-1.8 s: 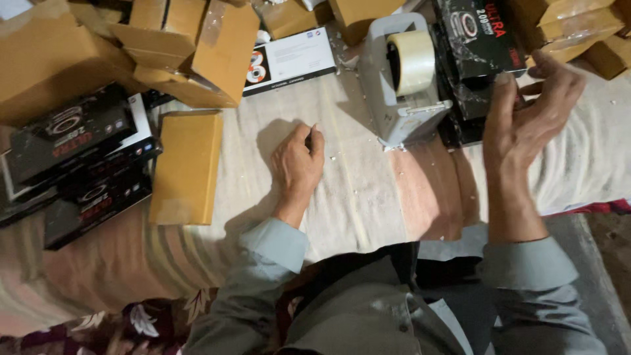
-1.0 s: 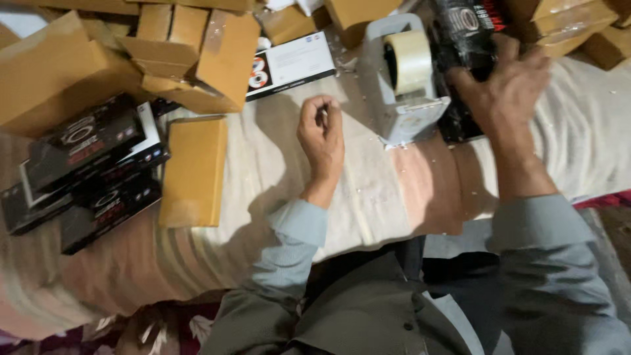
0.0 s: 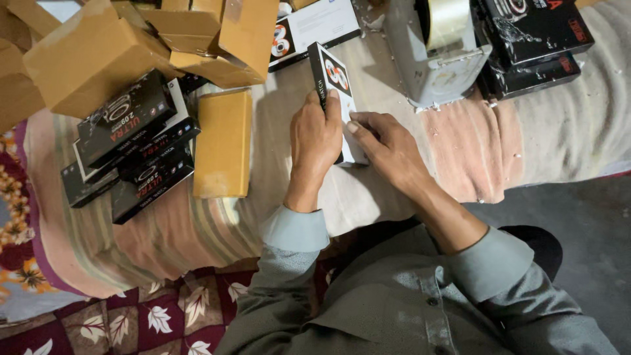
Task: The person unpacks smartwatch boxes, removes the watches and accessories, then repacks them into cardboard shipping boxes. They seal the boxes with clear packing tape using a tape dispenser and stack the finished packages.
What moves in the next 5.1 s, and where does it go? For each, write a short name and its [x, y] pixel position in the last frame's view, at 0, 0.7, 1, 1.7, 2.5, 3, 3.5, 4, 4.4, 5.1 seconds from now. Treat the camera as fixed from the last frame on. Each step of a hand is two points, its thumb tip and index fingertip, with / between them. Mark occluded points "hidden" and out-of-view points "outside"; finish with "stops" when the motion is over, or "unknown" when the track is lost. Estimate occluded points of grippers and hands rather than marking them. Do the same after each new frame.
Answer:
black ULTRA smartwatch box lid: [323, 94] [332, 92] [352, 86] [285, 84] [294, 100] stops
white smartwatch box tray: [341, 104] [374, 101] [387, 92] [403, 68] [317, 85] [257, 98] [367, 101] [363, 104] [363, 107] [361, 109]
silver smartwatch body: hidden [359, 62] [359, 62] [359, 62] hidden hidden [410, 65] [410, 76] [481, 76] [464, 118]
left hand: [332, 91]/[330, 98] [343, 88]/[341, 103] [368, 98]/[353, 56] [322, 100]/[284, 52] [283, 59]/[289, 47] [217, 78]/[224, 60] [351, 77]/[357, 76] [338, 77]/[348, 77] [338, 77]/[342, 71] [345, 80]/[348, 74]
right hand: [355, 129]/[359, 118] [402, 104]/[395, 108] [390, 111]/[396, 102] [419, 103]/[433, 53] [377, 73]/[365, 72] [324, 94]/[335, 54] [452, 60]/[415, 53] [445, 63]/[401, 66] [510, 52]/[440, 78] [453, 66]/[402, 53]

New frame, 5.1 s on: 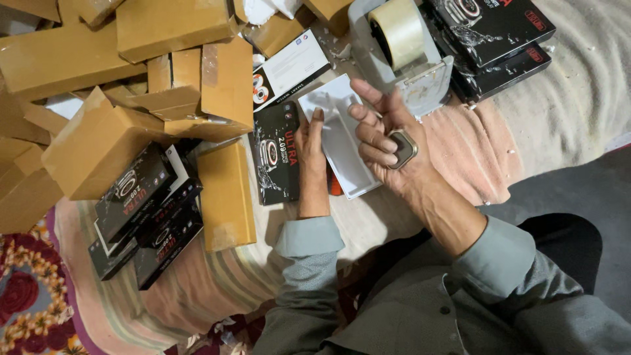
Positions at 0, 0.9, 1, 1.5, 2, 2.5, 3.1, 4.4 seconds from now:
white smartwatch box tray: [340, 136] [338, 154] [339, 155] [339, 138] [340, 138] [339, 138] [336, 135] [344, 137]
silver smartwatch body: [400, 149] [371, 102] [367, 107] [349, 114] [354, 133] [356, 139] [385, 146] [319, 108]
right hand: [405, 85]/[355, 84] [405, 68]/[342, 80] [403, 69]/[335, 78] [356, 81]/[333, 101] [375, 87]/[330, 138] [369, 91]/[335, 128] [392, 89]/[317, 99] [319, 123]/[323, 90]

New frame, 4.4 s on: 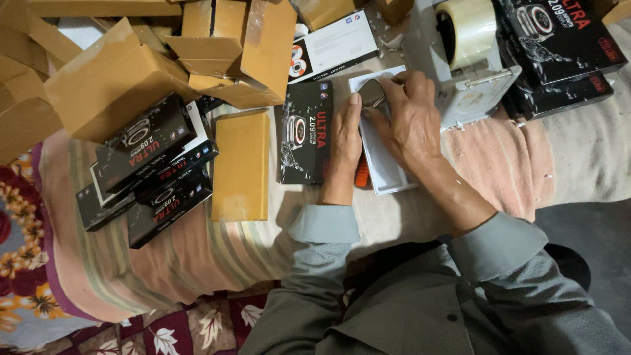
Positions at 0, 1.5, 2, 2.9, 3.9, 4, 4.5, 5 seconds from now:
white smartwatch box tray: [385, 130] [390, 138] [333, 113] [351, 127] [357, 125] [358, 123] [364, 123] [363, 119]
silver smartwatch body: [371, 94] [370, 99] [295, 91] [324, 95] [331, 93] [331, 90] [336, 90] [339, 86]
orange watch strap half: hidden hidden [377, 170] [427, 130] [375, 134] [375, 133] [383, 150] [383, 136]
orange watch strap half with buckle: [362, 174] [362, 174] [362, 174] [362, 174] [417, 150] [419, 151] [382, 125] [379, 129]
left hand: [355, 97]/[370, 98] [361, 119]/[361, 99] [292, 107]/[318, 92] [316, 105]/[331, 95] [322, 101]/[333, 100] [322, 101]/[333, 100] [326, 101]/[336, 99] [328, 99]/[339, 96]
right hand: [369, 109]/[383, 75] [375, 105]/[371, 88] [432, 136]/[428, 126] [429, 128]/[431, 124] [414, 162]/[425, 146] [417, 162]/[432, 149] [395, 128]/[402, 131] [431, 135]/[443, 123]

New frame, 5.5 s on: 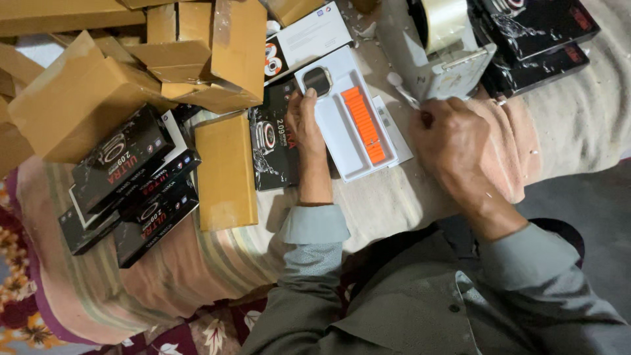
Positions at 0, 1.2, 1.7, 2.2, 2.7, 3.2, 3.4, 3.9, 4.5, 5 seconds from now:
black ULTRA smartwatch box lid: [273, 138] [273, 138] [273, 138] [273, 138] [273, 138] [281, 139] [309, 144] [409, 131] [436, 120] [418, 120]
white smartwatch box tray: [346, 113] [338, 113] [344, 117] [351, 117] [367, 132] [425, 132] [429, 134] [410, 134] hidden hidden
silver smartwatch body: [317, 82] [311, 81] [317, 84] [324, 81] [347, 85] [432, 74] [439, 76] [416, 82] hidden hidden
orange watch strap half: [366, 129] [361, 131] [365, 135] [377, 156] [390, 144] [455, 137] [462, 139] hidden hidden hidden
orange watch strap half with buckle: [362, 121] [356, 122] [362, 126] [371, 124] [388, 123] [453, 126] [459, 129] hidden hidden hidden
white charging cable: [403, 91] [332, 142] [334, 145] [336, 143] [344, 156] [392, 151] [397, 152] [374, 157] hidden hidden
white paper leaflet with QR codes: [393, 131] [388, 122] [407, 125] [350, 125] [371, 154] [441, 168] [450, 172] [428, 176] hidden hidden
left hand: [307, 93]/[317, 85] [301, 93]/[312, 94] [308, 95]/[313, 88] [316, 92]/[324, 97] [307, 91]/[320, 92] [310, 131]/[266, 108] [320, 128]/[292, 93] [395, 107]/[386, 61] [428, 136]/[415, 54] [405, 153]/[449, 94]
right hand: [413, 104]/[421, 102] [386, 134]/[399, 126] [416, 133]/[425, 130] [366, 130]/[381, 131] [387, 128]/[387, 138] [448, 145]/[434, 141] [450, 145]/[436, 141] [424, 148]/[412, 146] [414, 127]/[395, 119] [416, 122]/[408, 107]

